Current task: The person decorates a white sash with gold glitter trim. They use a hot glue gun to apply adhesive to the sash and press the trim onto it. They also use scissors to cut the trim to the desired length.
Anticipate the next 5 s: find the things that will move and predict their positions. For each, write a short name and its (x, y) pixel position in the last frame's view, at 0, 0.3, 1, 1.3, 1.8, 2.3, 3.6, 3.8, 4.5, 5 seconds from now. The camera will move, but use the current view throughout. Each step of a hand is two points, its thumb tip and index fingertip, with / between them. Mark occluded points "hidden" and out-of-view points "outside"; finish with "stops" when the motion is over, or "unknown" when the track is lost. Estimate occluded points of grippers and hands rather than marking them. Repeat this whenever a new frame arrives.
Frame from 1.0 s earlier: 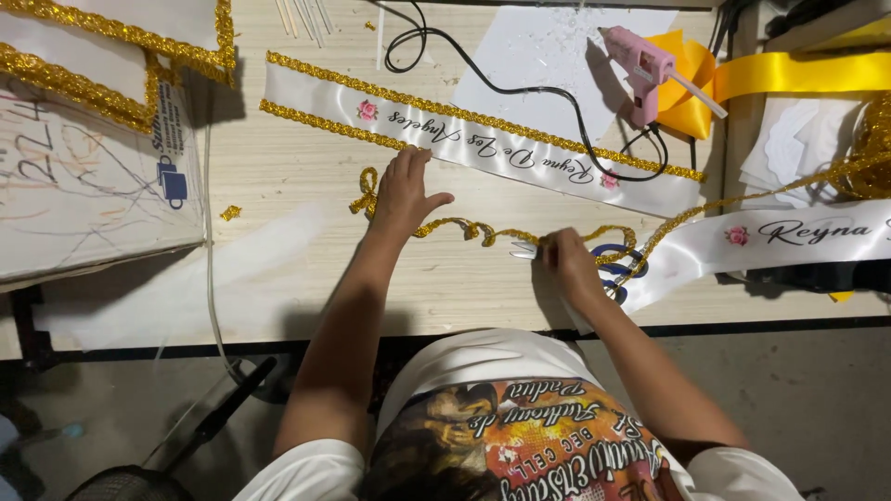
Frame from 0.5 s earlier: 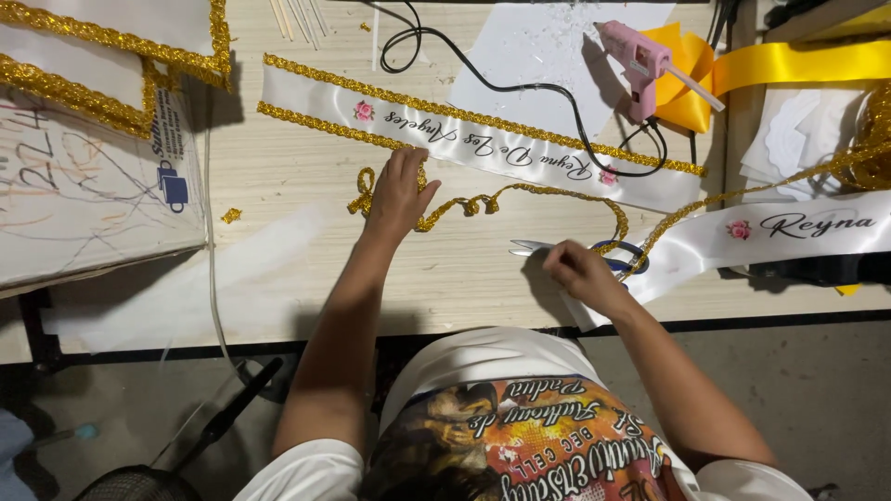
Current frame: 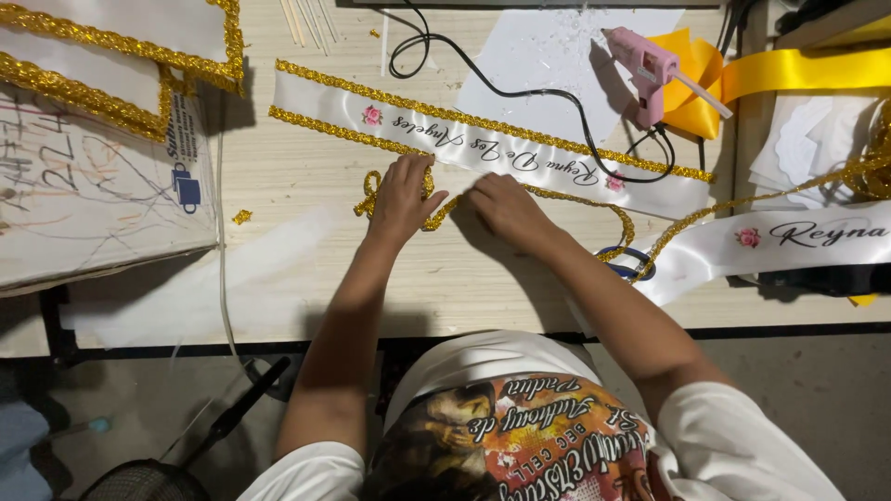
gold glitter trim strand: (494, 192) (489, 201) (473, 215) (466, 200) (464, 197) (490, 209) (529, 187) stops
left hand: (446, 194)/(430, 157) (434, 176)/(426, 158) (425, 178)/(435, 159) (421, 179)/(435, 158) (418, 176)/(433, 154) (420, 173)/(432, 152) (418, 174)/(436, 150) (420, 173)/(434, 149) (420, 150)/(416, 130) (431, 155)/(419, 131)
right hand: (483, 212)/(473, 197) (478, 217)/(477, 204) (452, 192)/(460, 183) (443, 177)/(454, 183) (453, 187)/(463, 183) (489, 207)/(493, 218) (522, 177)/(536, 180) stops

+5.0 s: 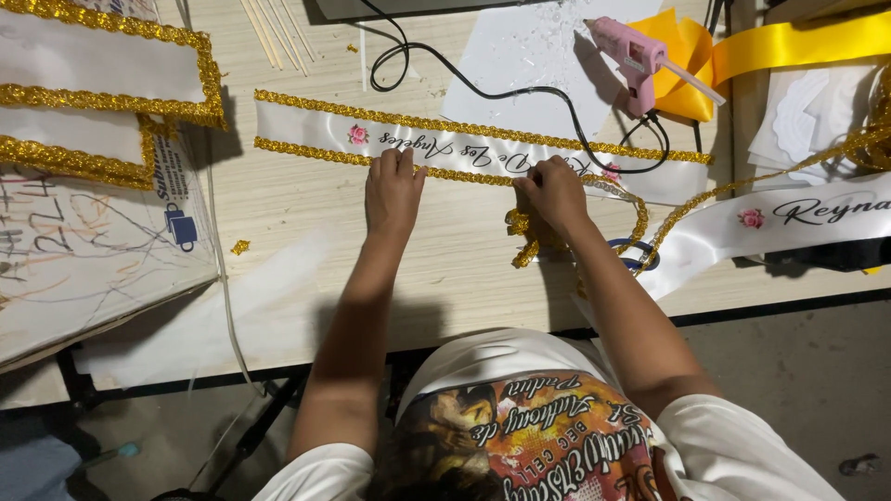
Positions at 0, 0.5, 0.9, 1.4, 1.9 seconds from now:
left hand: (424, 172)/(410, 151) (433, 174)/(408, 152) (436, 175)/(405, 152) (413, 186)/(416, 167) (447, 211)/(441, 175)
right hand: (516, 182)/(534, 183) (517, 182)/(533, 179) (523, 187)/(518, 173) (515, 204)/(505, 184) (510, 209)/(492, 180)

